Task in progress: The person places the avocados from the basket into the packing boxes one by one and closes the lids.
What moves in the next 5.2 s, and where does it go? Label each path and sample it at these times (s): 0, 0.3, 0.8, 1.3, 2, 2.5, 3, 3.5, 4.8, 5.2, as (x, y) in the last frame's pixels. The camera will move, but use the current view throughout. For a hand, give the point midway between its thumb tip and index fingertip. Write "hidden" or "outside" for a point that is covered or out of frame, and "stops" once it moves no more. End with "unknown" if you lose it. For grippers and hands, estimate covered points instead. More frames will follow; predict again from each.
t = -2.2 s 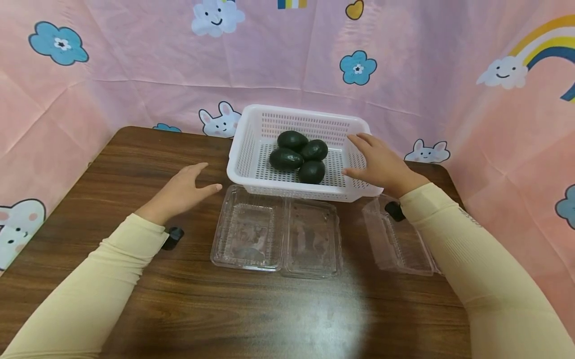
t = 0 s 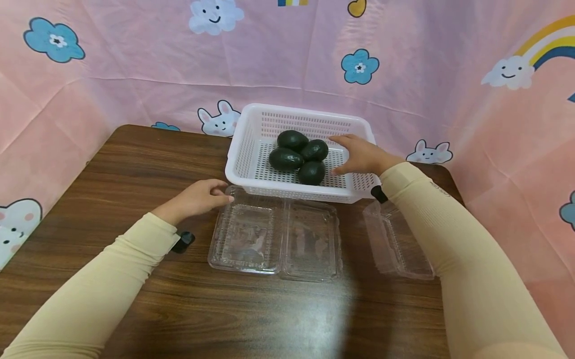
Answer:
right hand: (321, 155) (320, 153) (314, 154) (313, 159) (307, 163) (304, 166) unknown

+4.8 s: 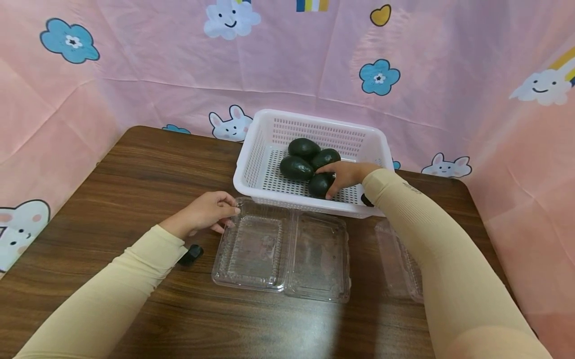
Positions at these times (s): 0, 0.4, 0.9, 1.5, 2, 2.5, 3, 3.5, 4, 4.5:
dark green avocado: (322, 184) (324, 183) (328, 181) (333, 174) (336, 170) (338, 167) (341, 167) (340, 170) (335, 174) (328, 180)
right hand: (311, 184) (314, 184) (317, 181) (323, 174) (326, 172) (328, 168) (329, 169) (328, 171) (323, 174) (316, 182)

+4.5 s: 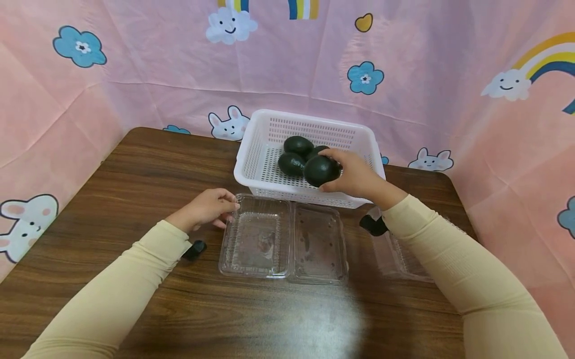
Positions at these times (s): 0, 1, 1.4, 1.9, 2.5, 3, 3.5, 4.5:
dark green avocado: (321, 171) (306, 184) (298, 193) (282, 207) (269, 214) (261, 219) (257, 218) (253, 227)
right hand: (310, 173) (296, 185) (287, 193) (270, 207) (259, 214) (251, 218) (248, 219) (246, 226)

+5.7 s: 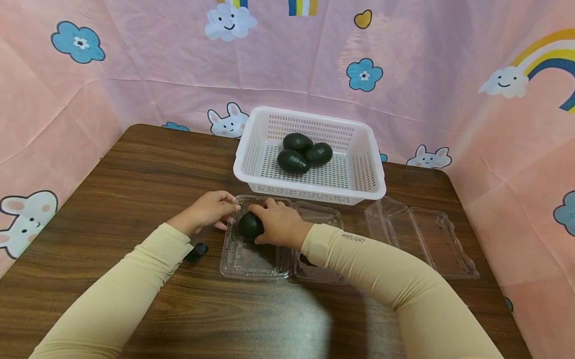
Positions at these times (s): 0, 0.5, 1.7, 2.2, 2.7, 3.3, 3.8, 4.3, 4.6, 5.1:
right hand: (242, 224) (242, 223) (247, 222) (250, 220) (255, 205) (270, 180) (281, 163) (290, 147) (297, 140) (304, 136)

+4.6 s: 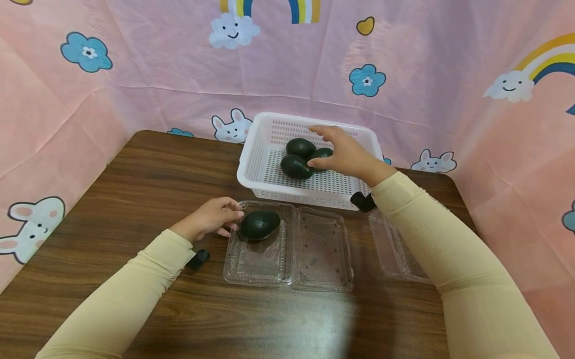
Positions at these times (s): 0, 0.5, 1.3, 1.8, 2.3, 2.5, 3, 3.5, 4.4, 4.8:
right hand: (300, 146) (306, 141) (314, 138) (314, 138) (313, 139) (313, 141) (315, 146) (315, 150) (314, 154) (312, 156)

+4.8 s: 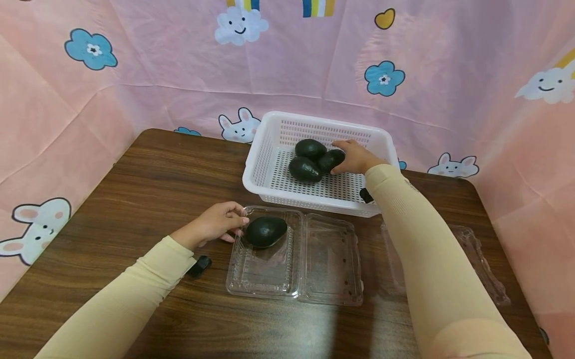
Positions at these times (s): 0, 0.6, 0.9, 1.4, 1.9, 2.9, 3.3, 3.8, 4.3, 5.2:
dark green avocado: (331, 160) (329, 161) (328, 161) (328, 161) (328, 163) (331, 164) (333, 163) (337, 160) (341, 155) (347, 155)

